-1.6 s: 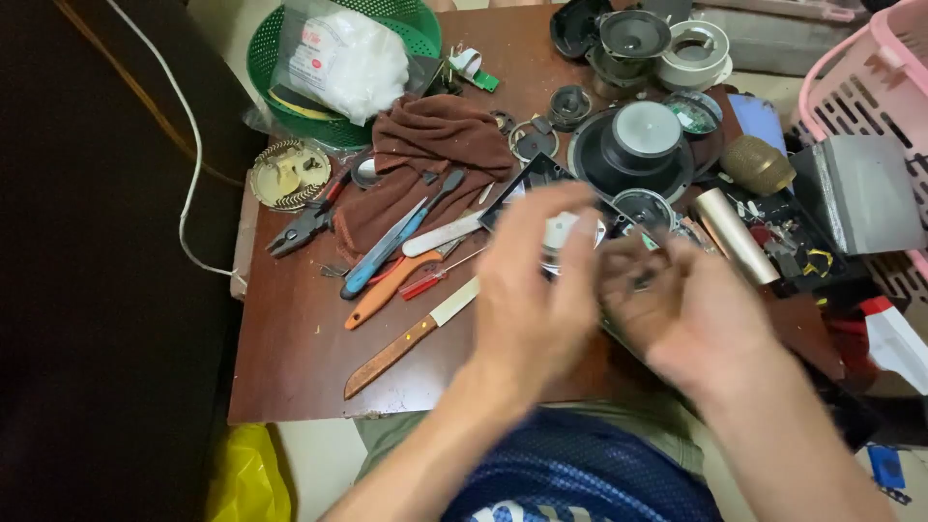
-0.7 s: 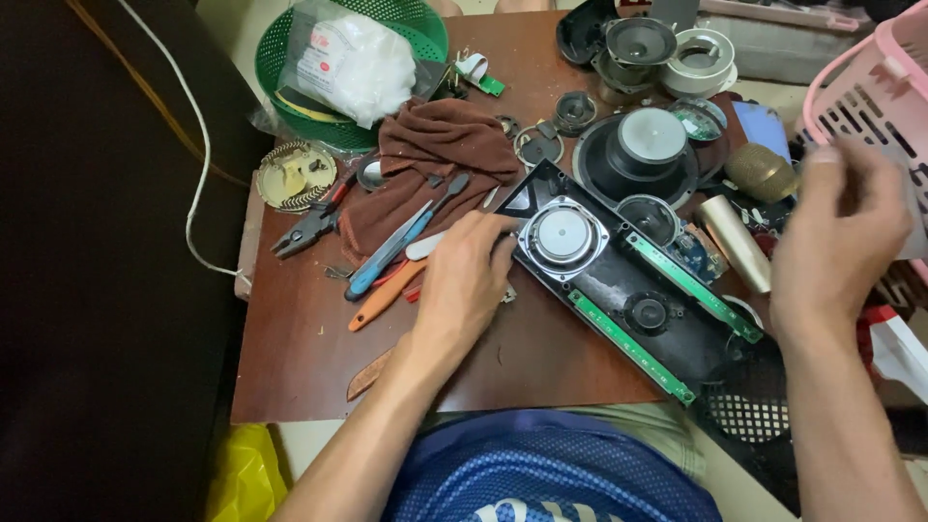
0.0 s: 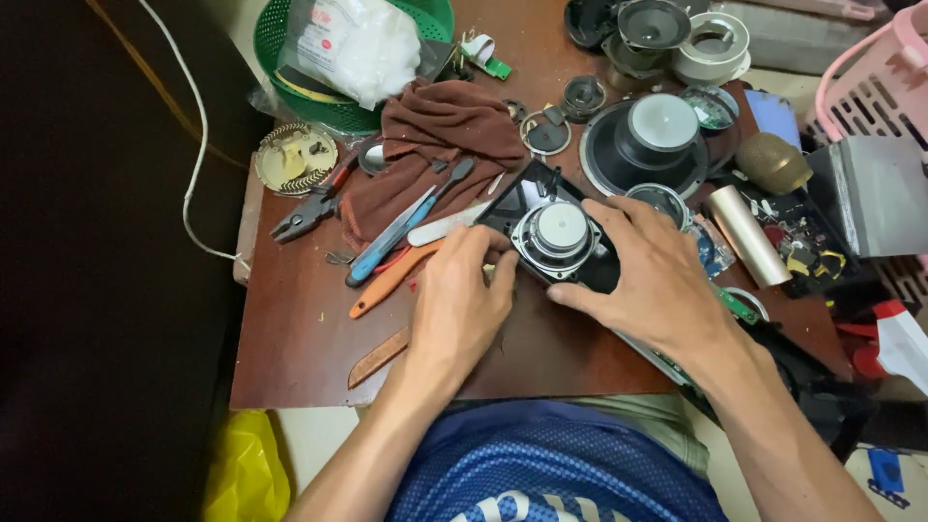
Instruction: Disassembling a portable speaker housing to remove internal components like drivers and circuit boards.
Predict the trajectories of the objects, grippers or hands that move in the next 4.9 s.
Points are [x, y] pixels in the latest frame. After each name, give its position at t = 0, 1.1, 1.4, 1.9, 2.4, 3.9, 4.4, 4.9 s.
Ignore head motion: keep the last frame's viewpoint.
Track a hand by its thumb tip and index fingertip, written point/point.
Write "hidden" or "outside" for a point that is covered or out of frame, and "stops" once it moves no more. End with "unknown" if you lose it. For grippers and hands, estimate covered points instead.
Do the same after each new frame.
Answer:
black speaker housing with driver and green circuit boards: [667, 322] [675, 308] stops
metal tweezers: [400, 222] [400, 222] [400, 222] [443, 258] [489, 296] [521, 235] [503, 240] [524, 236]
left hand: [509, 256]/[506, 255] [442, 277]/[438, 278] [416, 234]/[393, 229] [388, 216]/[389, 196] [512, 269]/[508, 247] [515, 233]/[524, 223] [524, 246]/[525, 234] [512, 234]/[521, 217]
right hand: [556, 293]/[588, 199] [561, 275]/[602, 207] [561, 274]/[604, 207] [538, 277]/[598, 206] [541, 282]/[529, 268] [581, 253]/[580, 229] [571, 260]/[563, 256] [598, 252]/[609, 251]

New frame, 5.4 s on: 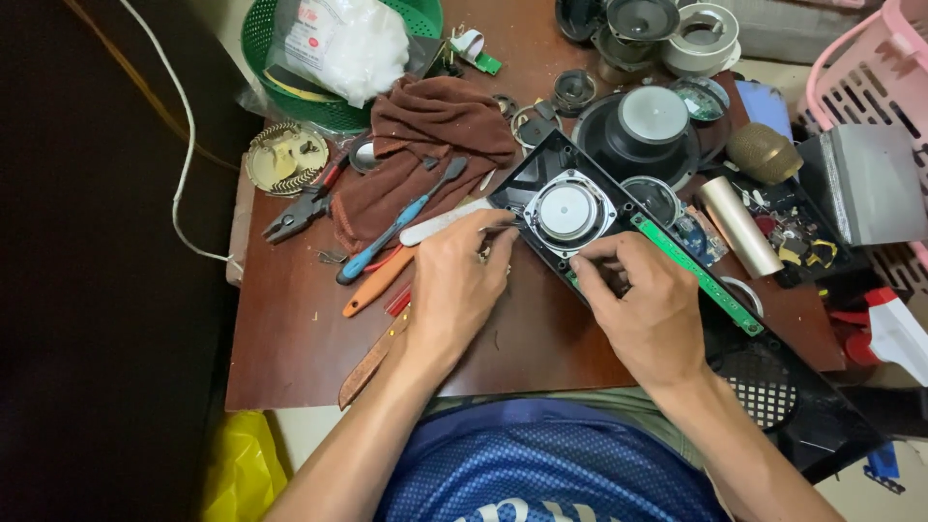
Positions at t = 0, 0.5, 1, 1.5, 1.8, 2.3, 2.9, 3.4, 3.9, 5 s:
metal tweezers: [515, 232] [519, 231] [522, 234] [513, 227] [492, 238] [450, 190] [478, 200] [480, 211] [483, 214] [474, 198]
left hand: [506, 231]/[515, 217] [508, 231]/[517, 220] [517, 236]/[525, 221] [502, 225]/[512, 213] [512, 239]/[514, 230] [469, 189]/[474, 185] [487, 210]/[492, 205] [478, 223]/[484, 214] [485, 221]/[489, 217] [481, 211]/[481, 208]
right hand: [581, 260]/[586, 261] [580, 262]/[582, 262] [571, 261]/[576, 261] [574, 262]/[579, 257] [561, 269]/[552, 242] [650, 217]/[655, 208] [794, 234]/[786, 227] [554, 247]/[615, 168] [538, 284]/[587, 185] [539, 280]/[582, 190]

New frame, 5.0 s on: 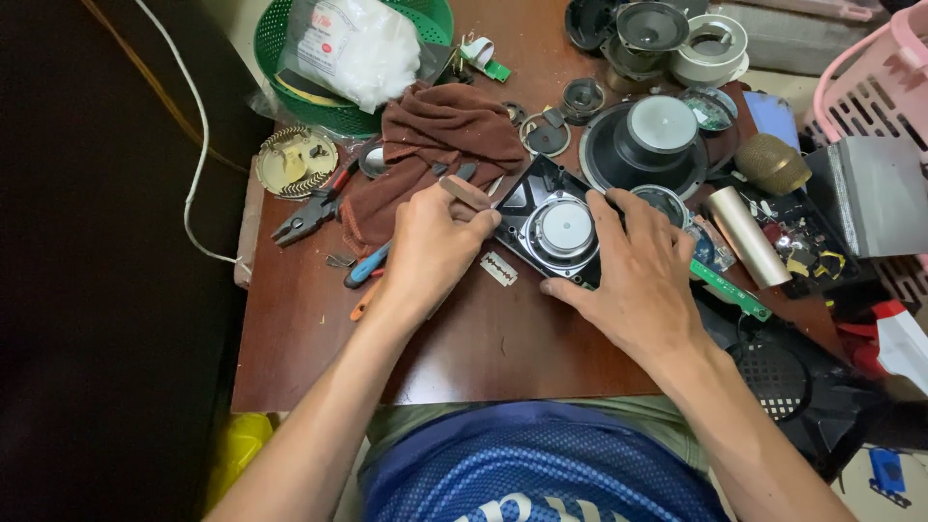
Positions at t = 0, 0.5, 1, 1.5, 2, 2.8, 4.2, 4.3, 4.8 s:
metal tweezers: [483, 204] [464, 201] [479, 204] [485, 211] [484, 216] [509, 214] [479, 220] [495, 246] [505, 269]
left hand: [490, 218]/[490, 215] [477, 204]/[477, 205] [506, 212]/[504, 211] [495, 221]/[497, 217] [492, 228]/[496, 222] [530, 221]/[526, 210] [489, 231]/[491, 228] [511, 254]/[516, 248] [522, 276]/[523, 266]
right hand: [546, 288]/[591, 198] [546, 290]/[587, 198] [573, 239]/[575, 246] [740, 210]/[737, 206] [735, 200]/[731, 204] [588, 234]/[583, 229] [570, 273]/[584, 230] stops

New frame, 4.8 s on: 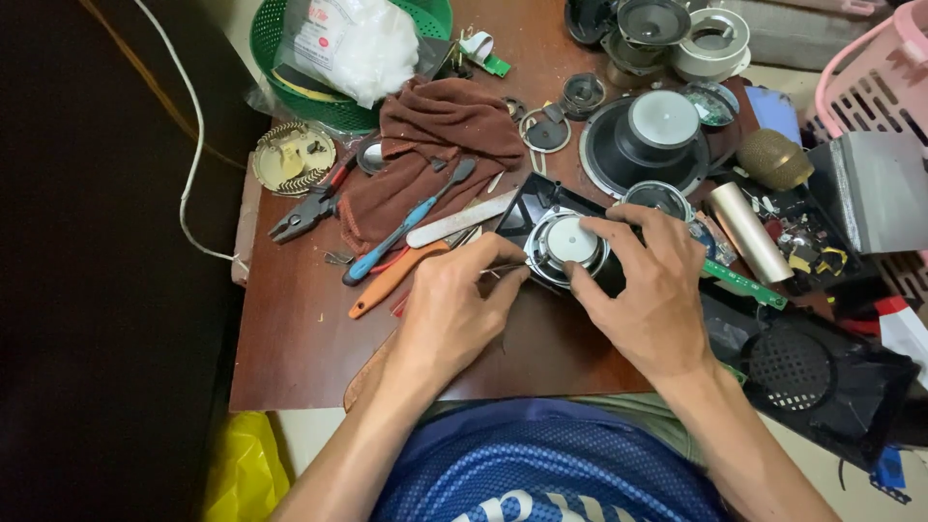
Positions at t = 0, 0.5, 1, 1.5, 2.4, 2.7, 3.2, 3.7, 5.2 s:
left hand: [522, 274]/[522, 263] [515, 274]/[515, 268] [507, 273]/[509, 269] [521, 274]/[523, 265] [515, 264]/[509, 260] [508, 265]/[513, 263] [502, 270]/[499, 263] [512, 269]/[517, 259] [510, 268]/[514, 271]

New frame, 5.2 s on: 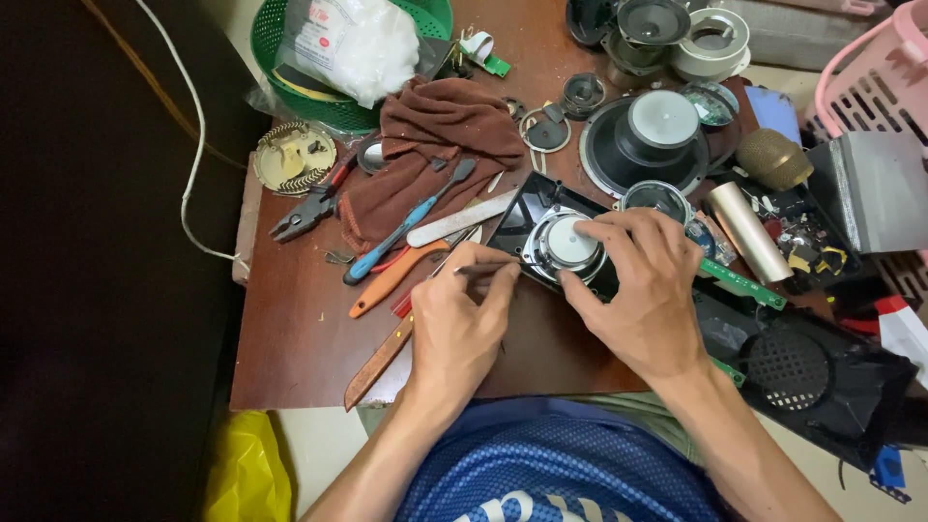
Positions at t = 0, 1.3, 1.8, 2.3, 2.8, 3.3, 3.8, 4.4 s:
metal tweezers: [494, 267] [489, 268] [476, 264] [486, 266] [491, 261] [485, 263] [507, 278] [512, 275]
left hand: [510, 266]/[514, 269] [509, 264]/[504, 268] [492, 260]/[488, 265] [506, 268]/[498, 255] [512, 263]/[506, 250] [505, 264]/[499, 253] [530, 281]/[537, 266] [528, 279]/[537, 268]
right hand: [569, 276]/[579, 234] [799, 231]/[806, 218] [678, 218]/[686, 200] [590, 267]/[578, 263] stops

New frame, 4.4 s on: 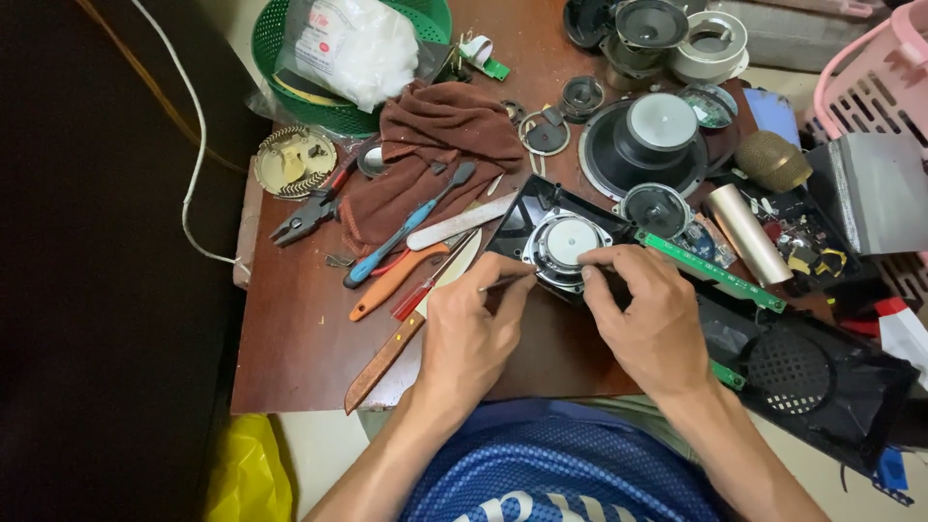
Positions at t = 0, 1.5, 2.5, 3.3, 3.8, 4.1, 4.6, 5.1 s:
black speaker housing with driver and green circuit boards: [692, 309] [687, 313] [679, 316] [677, 317] [675, 319] [674, 319] [682, 314] [684, 318]
metal tweezers: [509, 278] [498, 273] [500, 277] [506, 276] [504, 276] [503, 274] [491, 272] [494, 267]
left hand: [526, 283]/[534, 272] [514, 276]/[516, 267] [519, 277]/[519, 269] [526, 280]/[524, 271] [523, 278]/[520, 268] [522, 277]/[519, 268] stops
right hand: [590, 270]/[579, 262] [567, 271]/[552, 275] [562, 258]/[558, 263] [559, 254]/[542, 244] [562, 258]/[557, 261] [551, 256]/[556, 261] [639, 228]/[631, 216] [772, 220]/[763, 215]

